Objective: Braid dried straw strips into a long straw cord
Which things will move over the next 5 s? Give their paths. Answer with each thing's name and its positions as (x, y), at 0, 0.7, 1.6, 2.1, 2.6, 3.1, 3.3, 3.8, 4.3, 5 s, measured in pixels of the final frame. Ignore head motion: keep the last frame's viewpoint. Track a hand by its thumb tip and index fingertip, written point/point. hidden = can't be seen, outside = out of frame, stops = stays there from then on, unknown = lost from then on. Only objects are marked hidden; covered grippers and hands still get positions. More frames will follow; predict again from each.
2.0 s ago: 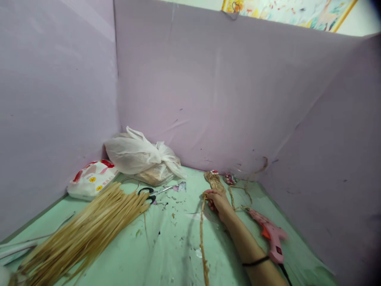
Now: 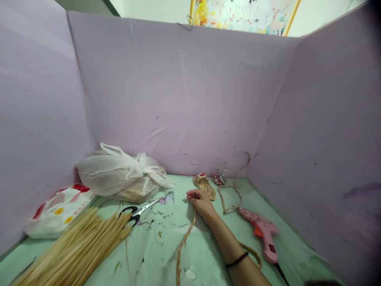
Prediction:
braided straw cord: (189, 229) (182, 206) (172, 226) (184, 218) (199, 204) (165, 205) (222, 225) (225, 228) (220, 225) (207, 213)
right hand: (192, 200)/(189, 194) (199, 198)/(195, 191) (180, 241)/(177, 244) (194, 230)/(189, 235) (218, 187)/(216, 186) (168, 208)/(164, 217) (171, 196)/(175, 200) (164, 204)/(164, 213) (164, 227)/(167, 221) (163, 230)/(165, 234)

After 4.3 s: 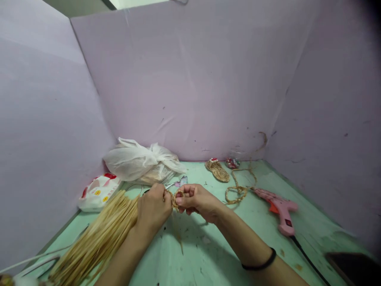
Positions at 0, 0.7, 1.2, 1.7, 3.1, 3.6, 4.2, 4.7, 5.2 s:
braided straw cord: (229, 200) (218, 191) (205, 184) (208, 183) (229, 219) (232, 218) (220, 219) (217, 211) (212, 212)
left hand: (164, 193)/(164, 198) (173, 207)/(173, 206) (174, 211)/(175, 209) (171, 200)/(173, 204) (216, 194)/(219, 197) (219, 187)/(224, 193) (206, 191)/(208, 197) (204, 186)/(204, 189) (203, 193)/(203, 197)
right hand: (177, 201)/(181, 198) (178, 205)/(180, 209) (178, 207)/(183, 210) (184, 199)/(184, 196) unknown

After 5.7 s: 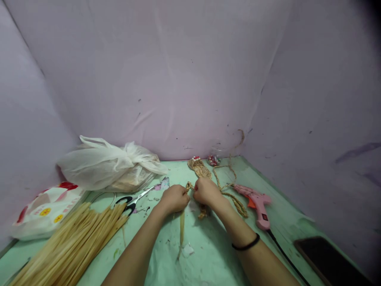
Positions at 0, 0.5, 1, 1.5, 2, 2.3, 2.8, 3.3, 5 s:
braided straw cord: (204, 213) (209, 213) (206, 213) (209, 222) (223, 197) (226, 193) (230, 191) (225, 191) (221, 193)
left hand: (183, 198)/(184, 202) (184, 198)/(184, 202) (184, 196)/(184, 201) (184, 197)/(185, 201) (184, 196)/(183, 201) (185, 197)/(181, 197) (185, 193)/(181, 193) (187, 196)/(187, 199) (118, 208)/(116, 209)
right hand: (200, 193)/(198, 192) (201, 195)/(195, 187) (197, 191)/(190, 184) (201, 197)/(196, 199) (204, 213)/(200, 214) (214, 208)/(209, 205) (197, 196)/(193, 196) unknown

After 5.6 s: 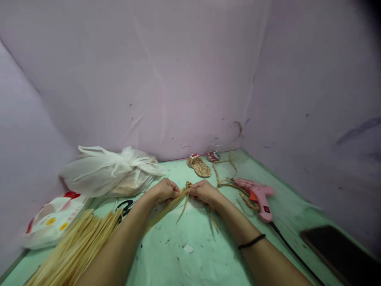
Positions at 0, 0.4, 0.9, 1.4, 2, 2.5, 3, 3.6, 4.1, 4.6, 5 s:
dried straw strip: (164, 211) (168, 216) (168, 219) (170, 214) (176, 225) (179, 219) (195, 228) (212, 216) (213, 216) (210, 218) (209, 217)

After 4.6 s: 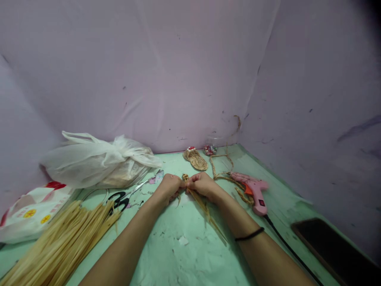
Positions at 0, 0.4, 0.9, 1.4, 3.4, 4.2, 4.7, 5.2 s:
braided straw cord: (220, 179) (221, 179) (218, 197) (222, 180) (220, 181) (222, 196) (217, 199) (219, 206)
dried straw strip: (206, 211) (205, 210) (188, 208) (170, 206) hidden hidden hidden (175, 214)
right hand: (188, 187)/(187, 190) (191, 187)/(191, 189) (184, 195)/(183, 193) unknown

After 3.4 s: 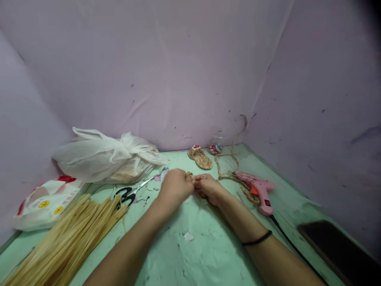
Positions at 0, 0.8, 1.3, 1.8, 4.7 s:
braided straw cord: (225, 180) (227, 194) (222, 198) (224, 204) (208, 195)
dried straw strip: hidden hidden hidden (180, 211) (171, 211)
left hand: (190, 186)/(191, 187) (188, 188)/(185, 187) (188, 187)/(184, 188) (188, 186)/(181, 186) (189, 190)/(184, 191)
right hand: (193, 187)/(193, 187) (195, 189)/(194, 188) (188, 196)/(186, 194) (194, 179)/(194, 184) (195, 165)/(199, 165)

